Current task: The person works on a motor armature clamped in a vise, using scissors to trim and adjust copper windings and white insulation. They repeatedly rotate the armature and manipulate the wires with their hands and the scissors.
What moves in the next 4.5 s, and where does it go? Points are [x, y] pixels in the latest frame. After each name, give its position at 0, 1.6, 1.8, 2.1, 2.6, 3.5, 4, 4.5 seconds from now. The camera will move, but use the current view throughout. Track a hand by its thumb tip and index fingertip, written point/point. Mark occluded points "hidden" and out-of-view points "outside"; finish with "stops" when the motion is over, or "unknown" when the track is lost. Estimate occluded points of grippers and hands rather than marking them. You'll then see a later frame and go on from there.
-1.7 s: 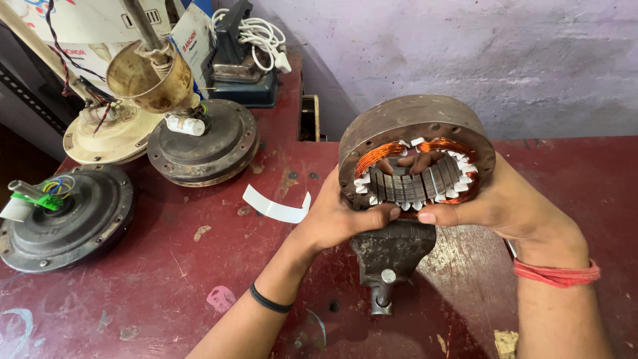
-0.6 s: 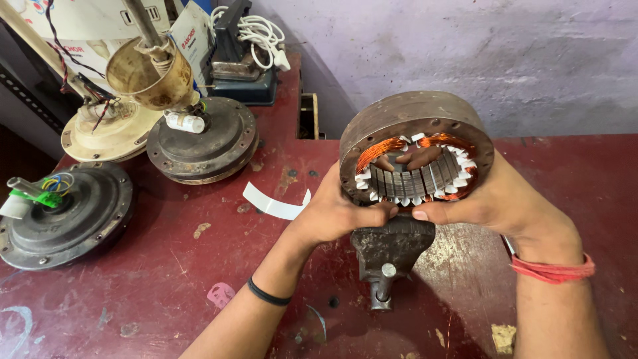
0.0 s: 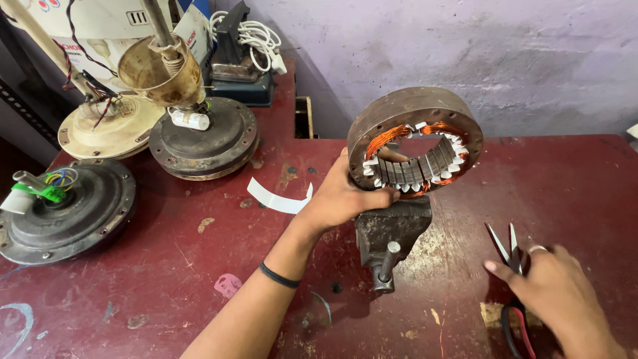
red and black scissors: [514, 271] [551, 183] [565, 47] [516, 105] [444, 83] [416, 86] [425, 79] [419, 83]
left hand: [390, 199]/[401, 162] [392, 198]/[398, 164] [393, 198]/[399, 164] [393, 198]/[397, 162] [389, 197]/[397, 153] [401, 201]/[402, 160] [400, 200]/[404, 163] [405, 202]/[404, 162]
right hand: [490, 265]/[525, 260] [585, 101]/[580, 95] [598, 96]/[589, 85] [491, 110]/[493, 104] [456, 118]/[436, 118] [449, 108]/[431, 108] [450, 112]/[435, 115] [448, 114]/[429, 120]

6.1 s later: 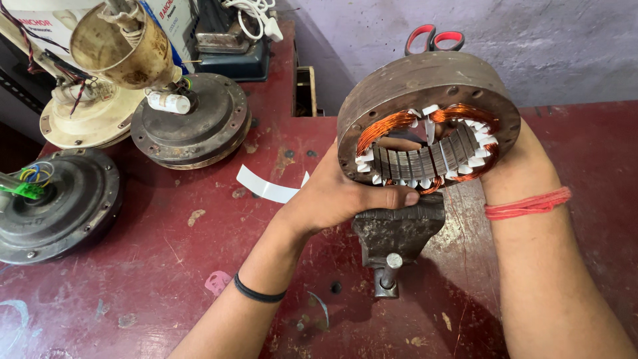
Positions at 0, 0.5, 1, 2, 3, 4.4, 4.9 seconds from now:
ring-shaped motor stator with copper windings: [428, 122] [427, 121] [428, 121] [430, 119] [431, 123] [409, 134] [409, 133]
red and black scissors: hidden hidden [405, 44] [407, 43] [614, 34] [506, 334] [510, 329]
left hand: [411, 205]/[414, 152] [412, 204]/[415, 151] [411, 205]/[411, 153] [410, 202]/[410, 153] [406, 201]/[406, 142] [407, 199]/[396, 152] [411, 201]/[395, 151]

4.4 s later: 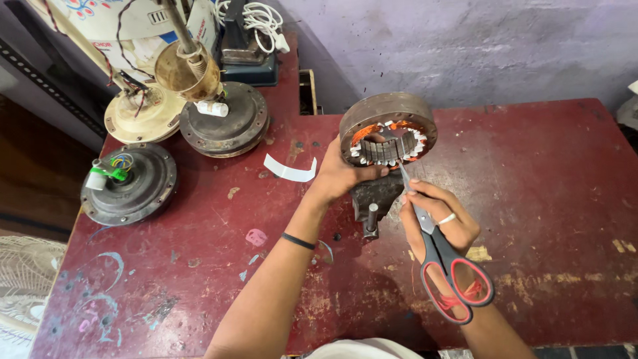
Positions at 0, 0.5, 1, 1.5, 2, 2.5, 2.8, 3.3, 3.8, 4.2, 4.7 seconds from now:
red and black scissors: [434, 239] [436, 238] [437, 237] [435, 239] [437, 240] [430, 239] [434, 239] [429, 242] [420, 238] [418, 234] [416, 233]

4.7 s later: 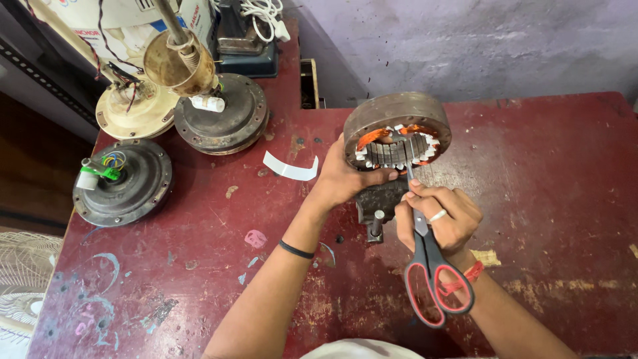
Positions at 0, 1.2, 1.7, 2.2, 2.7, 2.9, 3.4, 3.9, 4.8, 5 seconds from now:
red and black scissors: [426, 244] [446, 295] [422, 266] [420, 255] [426, 272] [420, 262] [494, 298] [546, 170] [461, 217] [461, 217]
thin loose copper wire: hidden hidden hidden hidden hidden hidden hidden hidden [419, 176] [412, 191]
left hand: [394, 178]/[384, 139] [389, 180]/[383, 139] [381, 180]/[381, 139] [379, 180]/[381, 141] [379, 178]/[381, 140] [379, 177]/[379, 139] [385, 174]/[379, 138] stops
right hand: [409, 194]/[411, 198] [400, 210]/[407, 211] [385, 200]/[389, 198] [382, 196]/[390, 200] [380, 196]/[387, 199] [376, 197]/[385, 200] [405, 207]/[413, 202] [506, 164]/[514, 173] [416, 180]/[420, 182] [407, 202]/[411, 205]

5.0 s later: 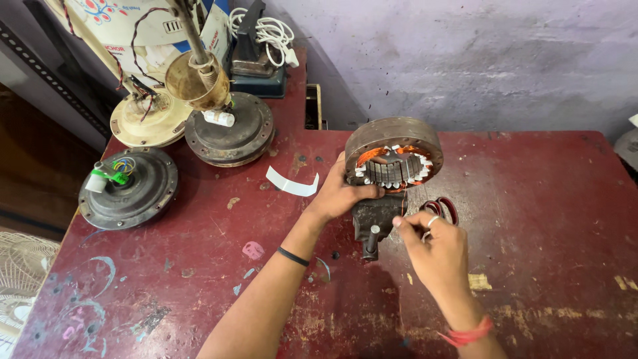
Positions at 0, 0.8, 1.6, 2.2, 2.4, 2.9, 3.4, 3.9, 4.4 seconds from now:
thin loose copper wire: [403, 211] [404, 289] [403, 199] [406, 242] [405, 257] [399, 218] [402, 203] [403, 265] [405, 200]
right hand: [398, 222]/[402, 225] [397, 195]/[403, 152] [401, 200]/[417, 169] [409, 273]/[409, 267] [405, 307]/[405, 297] [407, 201]/[407, 196] [408, 203]/[406, 204] [405, 327]/[401, 327] [408, 208]/[410, 197]

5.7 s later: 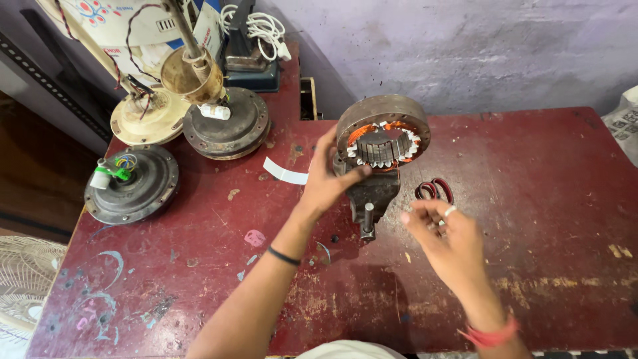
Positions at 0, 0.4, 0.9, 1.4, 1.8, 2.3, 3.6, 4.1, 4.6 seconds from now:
thin loose copper wire: [402, 199] [392, 201] [403, 228] [386, 173] [379, 149] [375, 141] [378, 170] [389, 161] [383, 160]
left hand: [368, 171]/[346, 129] [380, 201]/[386, 183] [394, 203]/[394, 187] [386, 190]/[380, 182] [323, 150]/[328, 138] [336, 108]/[367, 129] [373, 168]/[363, 138] [375, 173]/[368, 140] [374, 173]/[371, 138]
right hand: [405, 222]/[411, 209] [393, 208]/[395, 202] [407, 254]/[403, 254] [391, 157]/[396, 150] [381, 141]/[389, 141] [380, 138]/[387, 138] [379, 180]/[385, 167] [390, 163]/[396, 157] [385, 162]/[392, 156]

